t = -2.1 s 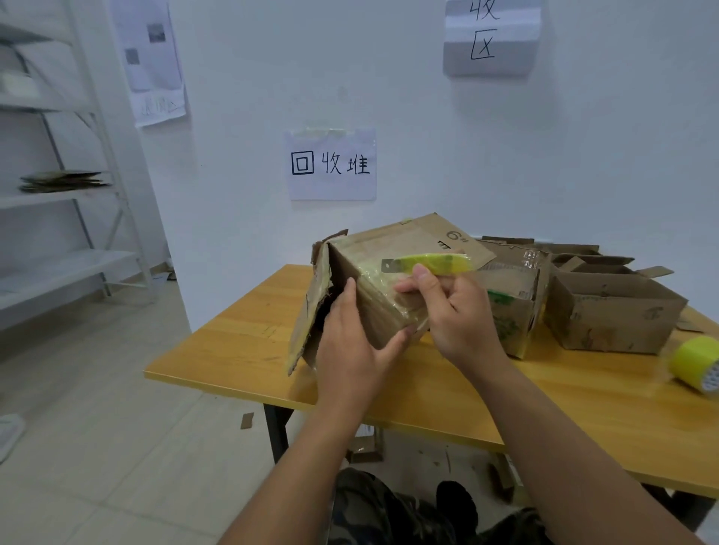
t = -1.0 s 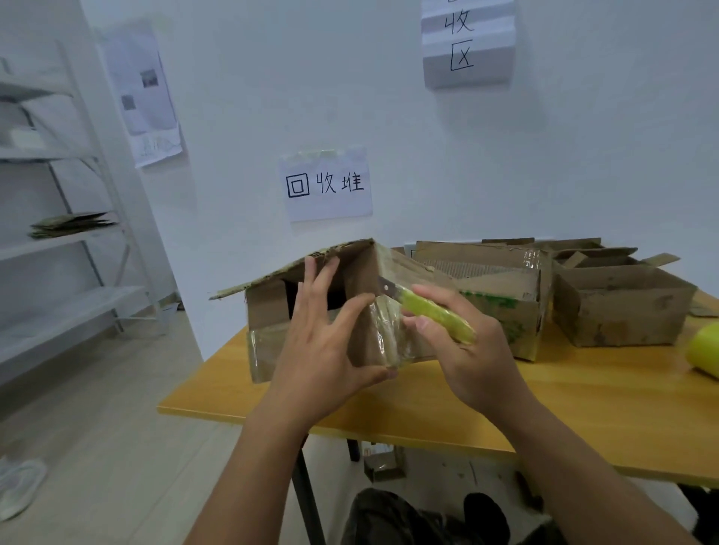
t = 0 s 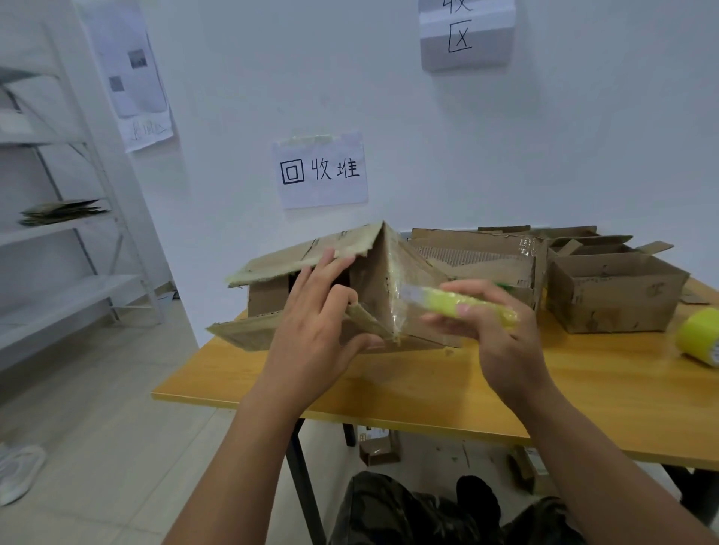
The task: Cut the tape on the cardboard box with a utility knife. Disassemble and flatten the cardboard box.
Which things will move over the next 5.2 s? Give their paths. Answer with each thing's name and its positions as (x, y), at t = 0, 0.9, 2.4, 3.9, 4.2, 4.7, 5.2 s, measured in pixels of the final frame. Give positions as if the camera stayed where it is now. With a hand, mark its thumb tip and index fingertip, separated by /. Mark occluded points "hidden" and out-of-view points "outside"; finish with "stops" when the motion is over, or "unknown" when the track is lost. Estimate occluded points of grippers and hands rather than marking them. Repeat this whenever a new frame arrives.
small brown cardboard box marked 6#: (343, 292) (348, 328) (331, 358) (316, 379) (322, 384) (328, 388) (307, 405)
yellow utility knife: (455, 305) (483, 392) stops
left hand: (380, 335)/(353, 308) (398, 407)/(410, 371) (287, 343)/(232, 310) (295, 366)/(280, 334) (318, 382)/(305, 360) (336, 367)/(315, 351) (307, 377)/(302, 356)
right hand: (456, 303)/(436, 291) (490, 408)/(485, 387) (380, 303)/(401, 298) (322, 391)/(323, 375) (328, 382)/(334, 356) (334, 371)/(342, 353) (320, 371)/(330, 345)

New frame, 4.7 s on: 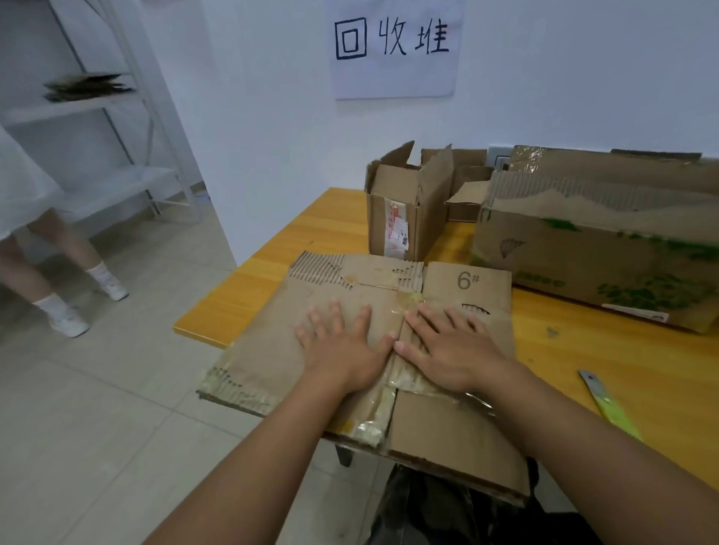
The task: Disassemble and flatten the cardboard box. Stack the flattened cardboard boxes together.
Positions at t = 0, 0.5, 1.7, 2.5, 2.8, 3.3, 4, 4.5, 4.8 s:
small brown cardboard box marked 6#: (382, 354) (355, 371) (310, 244) (329, 225) (325, 223) (309, 229) stops
long cardboard box with green print: (601, 242) (601, 242) (601, 242) (601, 242) (601, 242) (601, 242) (572, 255) (549, 248) (458, 265)
left hand: (396, 332)/(367, 302) (357, 339)/(350, 306) (314, 275)/(306, 257) (342, 254)/(335, 239) (342, 251)/(335, 250) (465, 274)/(451, 248) (518, 196)/(468, 194) (497, 228)/(445, 190) (402, 268)/(335, 231)
right hand: (396, 342)/(403, 309) (377, 338)/(387, 296) (320, 260)/(341, 243) (350, 251)/(354, 238) (364, 270)/(363, 273) (528, 263)/(520, 271) (696, 274)/outside (713, 291)/outside (597, 322)/(642, 276)

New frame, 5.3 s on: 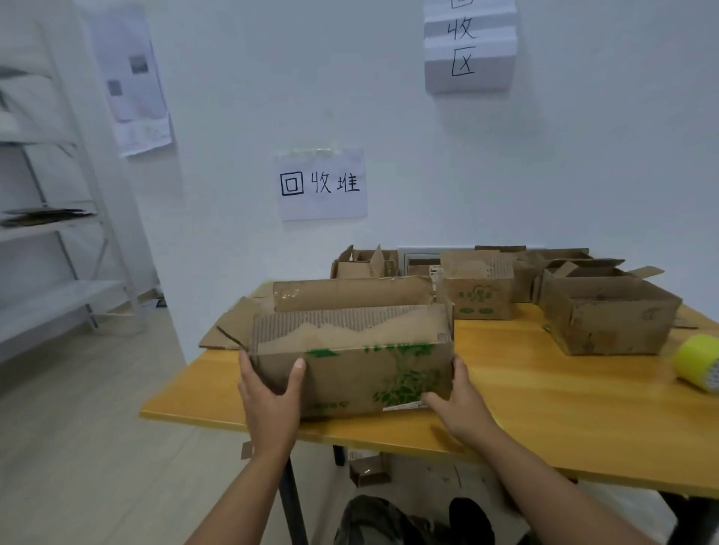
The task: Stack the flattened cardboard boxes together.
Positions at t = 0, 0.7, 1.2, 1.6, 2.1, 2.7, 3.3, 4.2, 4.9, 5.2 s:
yellow utility knife: hidden hidden (488, 418) (490, 412) (526, 283) (477, 257) (465, 264) (454, 308) (467, 280) (460, 265)
long cardboard box with green print: (353, 354) (381, 292) (418, 307) (414, 307) (422, 326) stops
left hand: (302, 362)/(241, 348) (378, 260)/(363, 214) (446, 272)/(435, 223) (436, 277)/(418, 219) (448, 282)/(424, 221) (447, 293)/(427, 226) (440, 285)/(423, 226) (435, 279)/(423, 221) (431, 279)/(424, 222) (428, 279)/(421, 223)
right hand: (419, 392)/(451, 349) (426, 362)/(443, 338) (495, 421)/(516, 428) (493, 417)/(506, 416) (495, 311)/(522, 267) (471, 258)/(476, 229) (461, 268)/(465, 245) (454, 314)/(456, 296) (463, 287)/(468, 260) (456, 275)/(463, 247)

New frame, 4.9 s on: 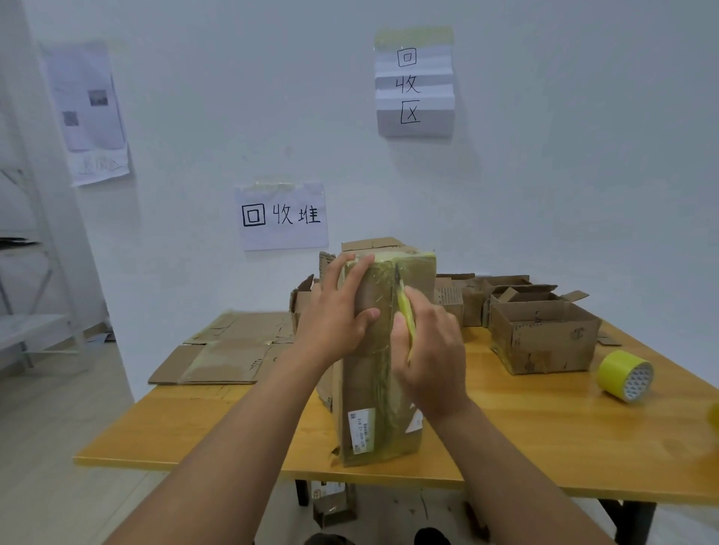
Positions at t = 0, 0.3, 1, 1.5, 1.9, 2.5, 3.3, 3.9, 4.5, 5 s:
yellow utility knife: (406, 308) (401, 295) (395, 324) (395, 346) (396, 371) (384, 439) (387, 454) (389, 477) (432, 396) (440, 322)
long cardboard box with green print: (380, 355) (379, 354) (380, 355) (380, 354) (380, 355) (380, 352) (382, 343) (382, 342) (381, 340) (360, 307)
left hand: (376, 308)/(368, 255) (374, 307)/(366, 256) (374, 308)/(366, 255) (375, 308)/(367, 257) (375, 308)/(367, 257) (372, 306)/(360, 252) (372, 408)/(330, 370) (369, 411)/(329, 379) (366, 410)/(331, 378) (371, 376)/(333, 338)
right hand: (400, 314)/(404, 290) (395, 304)/(402, 278) (395, 330)/(398, 305) (392, 350)/(396, 328) (391, 382)/(396, 356) (380, 469)/(382, 439) (382, 480)/(389, 450) (389, 498)/(388, 470) (423, 423)/(422, 398) (383, 359)/(431, 306)

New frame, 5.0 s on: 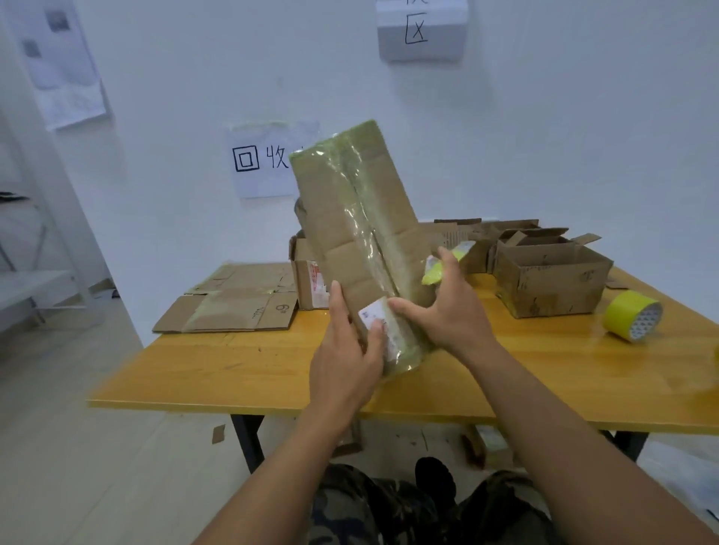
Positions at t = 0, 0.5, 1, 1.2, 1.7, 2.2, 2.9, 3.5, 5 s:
yellow utility knife: (447, 262) (451, 260) (461, 329) (463, 329) (509, 287) (487, 317) (492, 312) (510, 304) (504, 330)
long cardboard box with green print: (362, 247) (379, 336) (354, 355) (355, 354) (350, 348) (357, 333) (362, 328) stops
left hand: (375, 317)/(334, 279) (420, 351)/(404, 289) (411, 342)/(392, 331) (418, 324)/(417, 299) (446, 322)/(438, 307) (444, 312)/(449, 301) (443, 302)/(445, 301) (450, 319)/(439, 324) (477, 346)/(432, 319)
right hand: (387, 300)/(437, 246) (423, 278)/(441, 248) (428, 357)/(441, 316) (436, 356)/(443, 317) (512, 277)/(493, 278) (484, 298)/(479, 312) (491, 298)/(482, 308) (506, 301)/(499, 282) (505, 335)/(496, 323)

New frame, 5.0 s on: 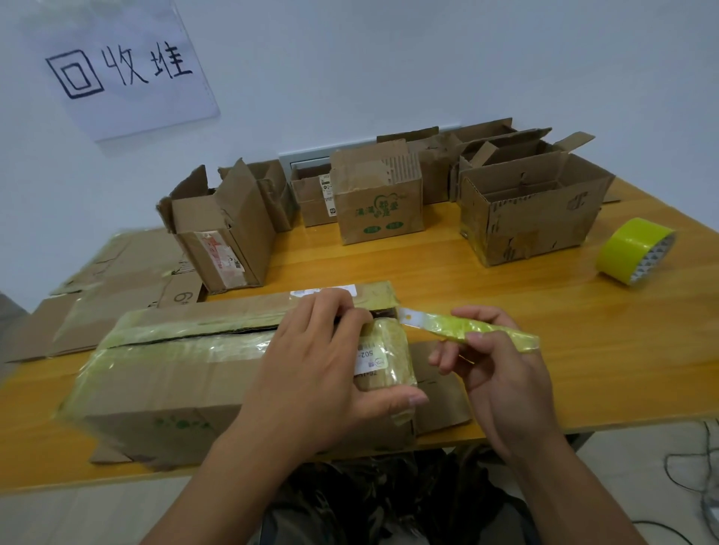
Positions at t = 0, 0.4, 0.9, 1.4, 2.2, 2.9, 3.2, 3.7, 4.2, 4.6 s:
yellow utility knife: (467, 329) (453, 317) (457, 329) (416, 300) (443, 240) (412, 295) (433, 320) (446, 330) (458, 370) (473, 362)
long cardboard box with green print: (245, 376) (246, 375) (248, 376) (257, 369) (321, 360) (316, 334) (326, 323) (344, 322) (351, 320) (351, 320)
left hand: (423, 383)/(360, 323) (424, 386)/(358, 326) (426, 387)/(366, 319) (420, 401)/(383, 320) (253, 384)/(277, 323) (329, 346)/(329, 314) (371, 311)/(346, 319) (388, 310)/(414, 278) (392, 289)/(411, 272) (394, 288)/(414, 272)
right hand: (469, 338)/(455, 316) (447, 317)/(429, 307) (455, 330)/(427, 323) (412, 306)/(391, 263) (439, 256)/(439, 222) (405, 302)/(399, 265) (423, 331)/(419, 286) (438, 340)/(424, 296) (443, 363)/(421, 324) (456, 358)/(441, 325)

